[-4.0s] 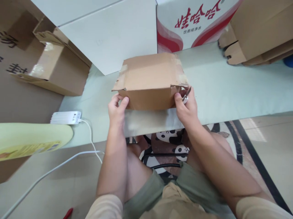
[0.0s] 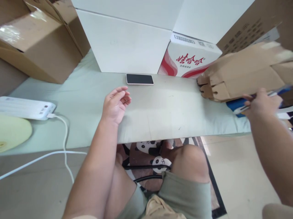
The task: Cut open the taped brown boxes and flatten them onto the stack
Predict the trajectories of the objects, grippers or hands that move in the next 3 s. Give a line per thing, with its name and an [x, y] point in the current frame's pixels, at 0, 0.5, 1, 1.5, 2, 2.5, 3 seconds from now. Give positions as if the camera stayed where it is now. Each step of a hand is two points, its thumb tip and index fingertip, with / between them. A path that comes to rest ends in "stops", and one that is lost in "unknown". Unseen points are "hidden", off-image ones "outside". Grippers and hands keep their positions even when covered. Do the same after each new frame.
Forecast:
brown cardboard box with taped flaps: [247, 72] [216, 79] stops
brown cardboard box with torn tape seam: [39, 49] [39, 49] [39, 49] [39, 49] [127, 104] [133, 109] [130, 107]
white utility knife: [254, 103] [192, 104] [93, 87] [43, 61] [161, 115] [178, 132] [175, 126]
left hand: [125, 93]/[125, 90] [106, 86]/[101, 101] [74, 93]/[73, 105] [56, 97]/[52, 110] [41, 86]/[56, 99] [98, 81]/[102, 81] [77, 82]/[85, 90]
right hand: [256, 84]/[264, 94] [182, 97]/[180, 99] [69, 85]/[78, 88] outside/[23, 61] [145, 110]/[150, 109] [168, 129]/[165, 133] [163, 123]/[160, 114]

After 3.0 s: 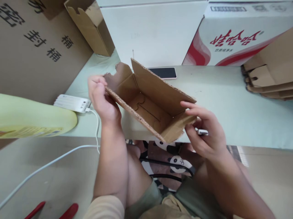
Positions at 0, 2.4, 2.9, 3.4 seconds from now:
brown cardboard box with torn tape seam: [149, 103] [164, 88] hidden hidden
white utility knife: [201, 132] [230, 126] [203, 118] [196, 120]
right hand: [185, 126]/[182, 115] [215, 119]/[201, 118] [201, 117]/[201, 127] [191, 120]/[193, 132]

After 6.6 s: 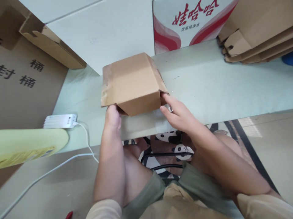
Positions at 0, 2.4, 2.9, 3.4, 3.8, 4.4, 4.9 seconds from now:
brown cardboard box with torn tape seam: [133, 84] [140, 103] [150, 106] [147, 73] [209, 61] [263, 21] [263, 21]
white utility knife: [170, 109] [204, 91] [200, 88] [186, 111] [247, 111] [285, 72] [127, 83]
left hand: [115, 96]/[120, 95] [109, 96]/[118, 101] [119, 98]/[116, 96] [102, 92]/[105, 89] [103, 92]/[106, 94] [105, 91]/[106, 96] [78, 101]/[81, 105]
right hand: [160, 106]/[154, 101] [188, 82]/[187, 83] [185, 82]/[187, 87] [171, 96]/[181, 101] [232, 92]/[243, 95] [276, 48]/[279, 51] [117, 85]/[119, 87]

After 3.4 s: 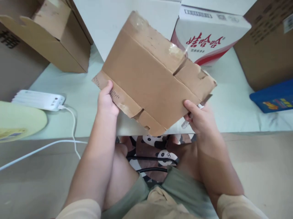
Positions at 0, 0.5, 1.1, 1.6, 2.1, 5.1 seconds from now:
brown cardboard box with torn tape seam: [153, 76] [206, 81] [242, 69] stops
brown cardboard box with torn corrugated patch: [55, 38] [55, 38] [55, 38] [55, 38] [56, 40] [149, 87]
white utility knife: [191, 116] [236, 124] [255, 102] [138, 78] [49, 47] [188, 117]
left hand: [108, 80]/[114, 78] [109, 81]/[111, 84] [112, 80]/[114, 85] [80, 82]/[83, 88] [66, 85]/[69, 91] [128, 90]/[132, 94]
right hand: [182, 99]/[187, 106] [229, 107]/[234, 111] [252, 84]/[254, 87] [127, 77]/[128, 81] [43, 53]/[42, 56] [182, 110]/[171, 103]

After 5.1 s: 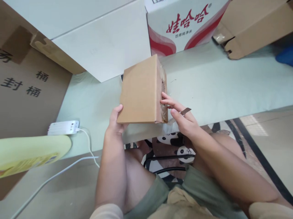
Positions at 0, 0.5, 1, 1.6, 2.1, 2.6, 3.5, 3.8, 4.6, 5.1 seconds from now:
brown cardboard box with torn corrugated patch: [143, 91] hidden hidden [142, 112] [134, 97] [130, 92] [136, 97] [130, 96] [129, 94] [127, 93]
white utility knife: [179, 116] [191, 105] [187, 112] [181, 113] [174, 112] [167, 118] [166, 122] [166, 120] stops
right hand: [169, 110]/[159, 105] [184, 94]/[181, 100] [178, 97]/[174, 107] [172, 102]/[172, 113] [167, 113]/[168, 122] [163, 117]/[161, 115] [160, 124]/[164, 124] [161, 122]/[164, 123] [163, 121]/[166, 123] [164, 121]/[166, 123]

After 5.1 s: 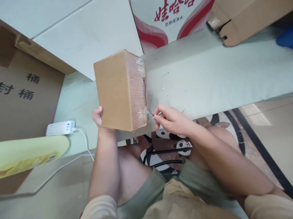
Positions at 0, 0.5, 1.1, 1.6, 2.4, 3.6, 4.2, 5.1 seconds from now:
brown cardboard box with torn corrugated patch: [120, 91] [120, 87] [125, 89] [130, 93] [125, 89] [140, 80] [137, 81] [136, 86]
white utility knife: [158, 116] [160, 115] [157, 115] [152, 121] [155, 119] [169, 103] [170, 100] hidden
left hand: [101, 106]/[105, 98] [98, 105]/[107, 98] [101, 105]/[109, 99] [106, 105]/[114, 98] [103, 103]/[109, 97] [126, 97]/[132, 97] [111, 96]/[109, 94] [112, 101]/[117, 99]
right hand: [153, 117]/[156, 119] [154, 117]/[156, 119] [151, 118]/[154, 119] [148, 122]/[152, 123] [149, 121]/[153, 122] [159, 98]/[164, 108] [164, 100]/[161, 100] [154, 111]/[151, 94]

